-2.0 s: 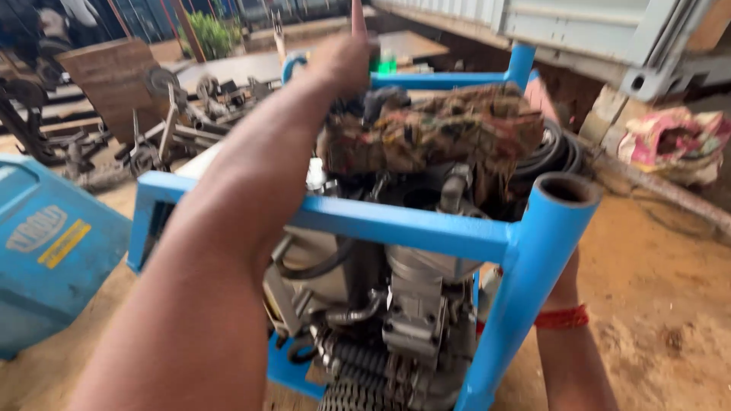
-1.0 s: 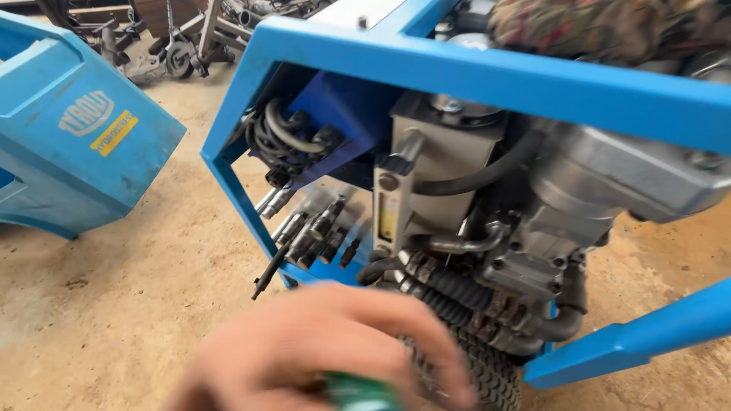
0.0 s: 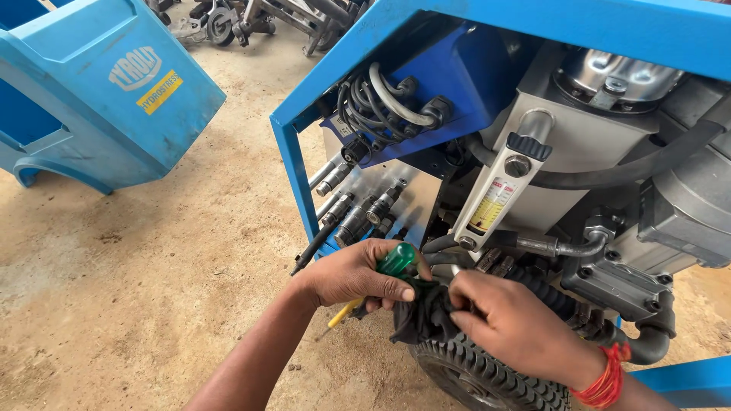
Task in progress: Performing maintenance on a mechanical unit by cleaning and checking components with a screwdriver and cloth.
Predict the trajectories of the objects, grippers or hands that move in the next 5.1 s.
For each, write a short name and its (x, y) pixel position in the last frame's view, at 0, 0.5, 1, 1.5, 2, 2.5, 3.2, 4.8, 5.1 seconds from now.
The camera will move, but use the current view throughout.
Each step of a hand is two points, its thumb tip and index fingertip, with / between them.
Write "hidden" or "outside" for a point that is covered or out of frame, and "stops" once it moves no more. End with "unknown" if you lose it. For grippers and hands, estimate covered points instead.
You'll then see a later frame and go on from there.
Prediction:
green-handled screwdriver with yellow shaft: (375, 281) (410, 289) (498, 302) (436, 297) (425, 301) (412, 343) (480, 274) (536, 403) (466, 385)
dark grey cloth: (425, 311) (440, 312) (424, 291) (386, 286) (380, 271) (399, 289) (405, 304) (493, 355) (471, 343)
left hand: (414, 296)/(424, 281) (434, 317)/(438, 309) (411, 300)/(429, 276) (405, 258)/(412, 237) (386, 250)/(394, 232) (414, 262)/(422, 243) (449, 223)/(458, 192) (492, 314)/(504, 326) (485, 350)/(479, 339)
right hand: (449, 320)/(459, 301) (426, 296)/(428, 254) (532, 300)/(539, 279) (404, 312)/(404, 270) (387, 306)/(395, 297) (396, 314)/(396, 302) (498, 268)/(502, 260) outside/(649, 403) (483, 405)/(472, 395)

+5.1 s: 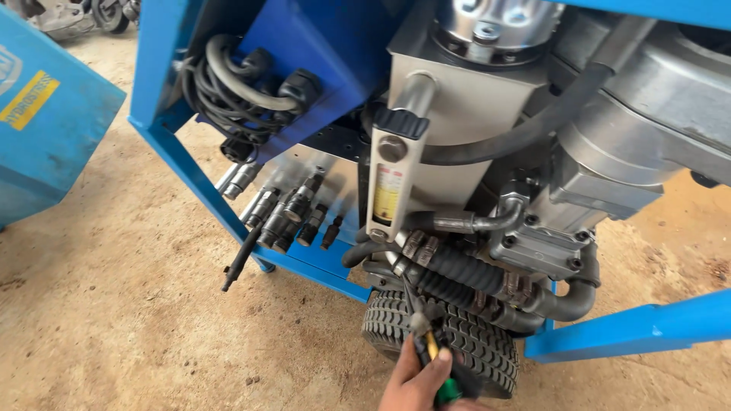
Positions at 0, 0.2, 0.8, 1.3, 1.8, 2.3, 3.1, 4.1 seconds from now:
green-handled screwdriver with yellow shaft: (440, 371) (430, 373) (261, 373) (273, 302) (302, 293) (302, 303) (313, 295) (301, 301)
dark grey cloth: (427, 342) (432, 355) (329, 315) (255, 281) (278, 283) (290, 292) (296, 286) (298, 292)
left hand: (441, 349)/(437, 333) (432, 376)/(432, 345) (301, 338)/(333, 303) (320, 298)/(343, 287) (342, 299)/(357, 295) (341, 306)/(344, 307) (352, 304)/(360, 301) (339, 307)/(345, 309)
right hand: (466, 377)/(454, 369) (439, 389)/(446, 386) (436, 400)/(422, 386) (429, 360)/(432, 346) (445, 371)/(444, 359) (437, 370)/(434, 357) (414, 368)/(406, 357) (436, 369)/(433, 354)

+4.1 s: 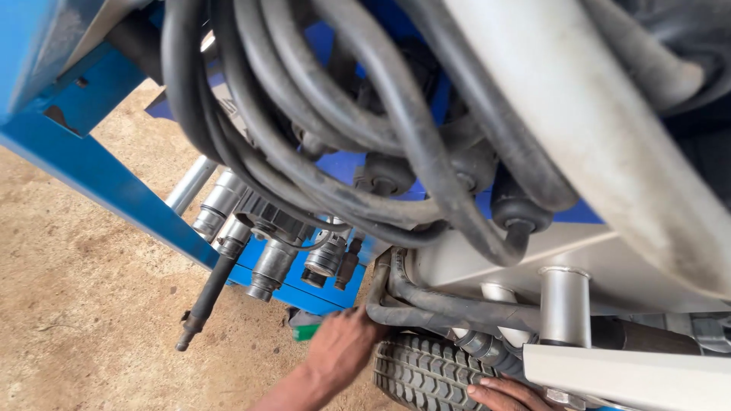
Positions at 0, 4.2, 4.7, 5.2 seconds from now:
left hand: (359, 336)/(365, 336) (370, 330)/(379, 321) (353, 327)/(362, 318) (356, 328)/(364, 328)

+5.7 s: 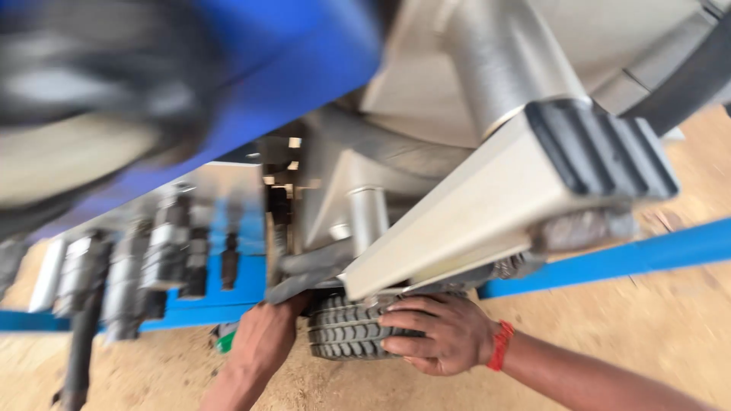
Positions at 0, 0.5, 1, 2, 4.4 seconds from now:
green-handled screwdriver with yellow shaft: (227, 340) (185, 401) outside outside hidden
dark grey cloth: (225, 330) (289, 328) outside outside (672, 407)
left hand: (283, 311)/(310, 285) (246, 348)/(275, 319) outside outside unknown
right hand: (404, 355)/(387, 345) (417, 371)/(395, 358) (421, 379)/(398, 360) outside/(455, 402) (685, 378)/(586, 334)

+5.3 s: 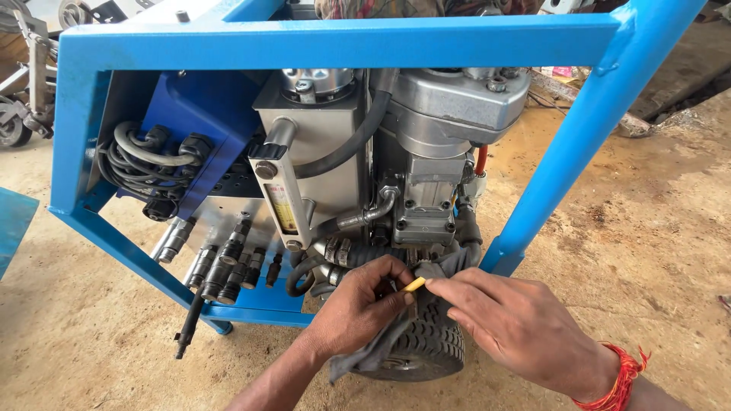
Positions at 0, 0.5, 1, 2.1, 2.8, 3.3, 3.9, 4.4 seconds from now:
green-handled screwdriver with yellow shaft: (412, 285) (411, 291) (412, 305) (403, 303) (402, 309) (403, 320) (375, 370) (371, 377)
dark grey cloth: (411, 306) (431, 300) (425, 300) (423, 297) (428, 303) (431, 313) (423, 320) (424, 320)
left hand: (412, 301)/(410, 291) (405, 297)/(413, 295) (410, 320)/(411, 315) (398, 309)/(400, 305) (397, 313)/(399, 305) (398, 316)/(405, 324) (398, 317)/(404, 323) (400, 332)/(402, 332)
right hand: (450, 322)/(434, 281) (469, 288)/(477, 266) (453, 306)/(450, 299) (432, 317)/(433, 309) (453, 291)/(453, 298) (459, 287)/(452, 289) (430, 306)/(415, 298) (420, 317)/(408, 317)

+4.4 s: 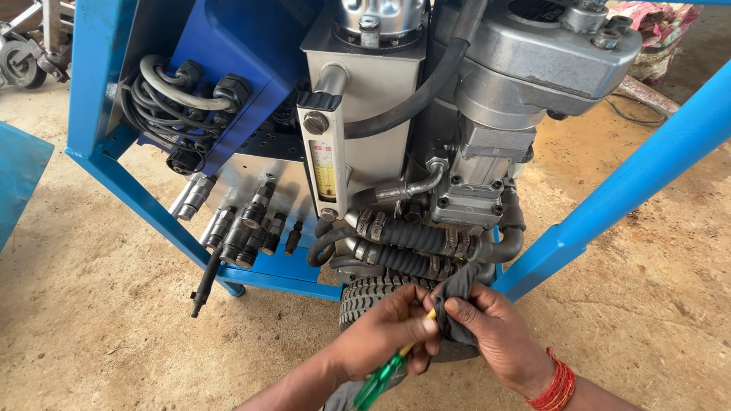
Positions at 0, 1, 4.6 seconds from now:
green-handled screwdriver with yellow shaft: (397, 358) hidden (276, 278)
dark grey cloth: (457, 306) (364, 325) (264, 293)
left hand: (433, 317)/(432, 315) (346, 345)/(346, 313) (321, 277)/(324, 278)
right hand: (453, 302)/(438, 300) (391, 345)/(391, 316) unknown

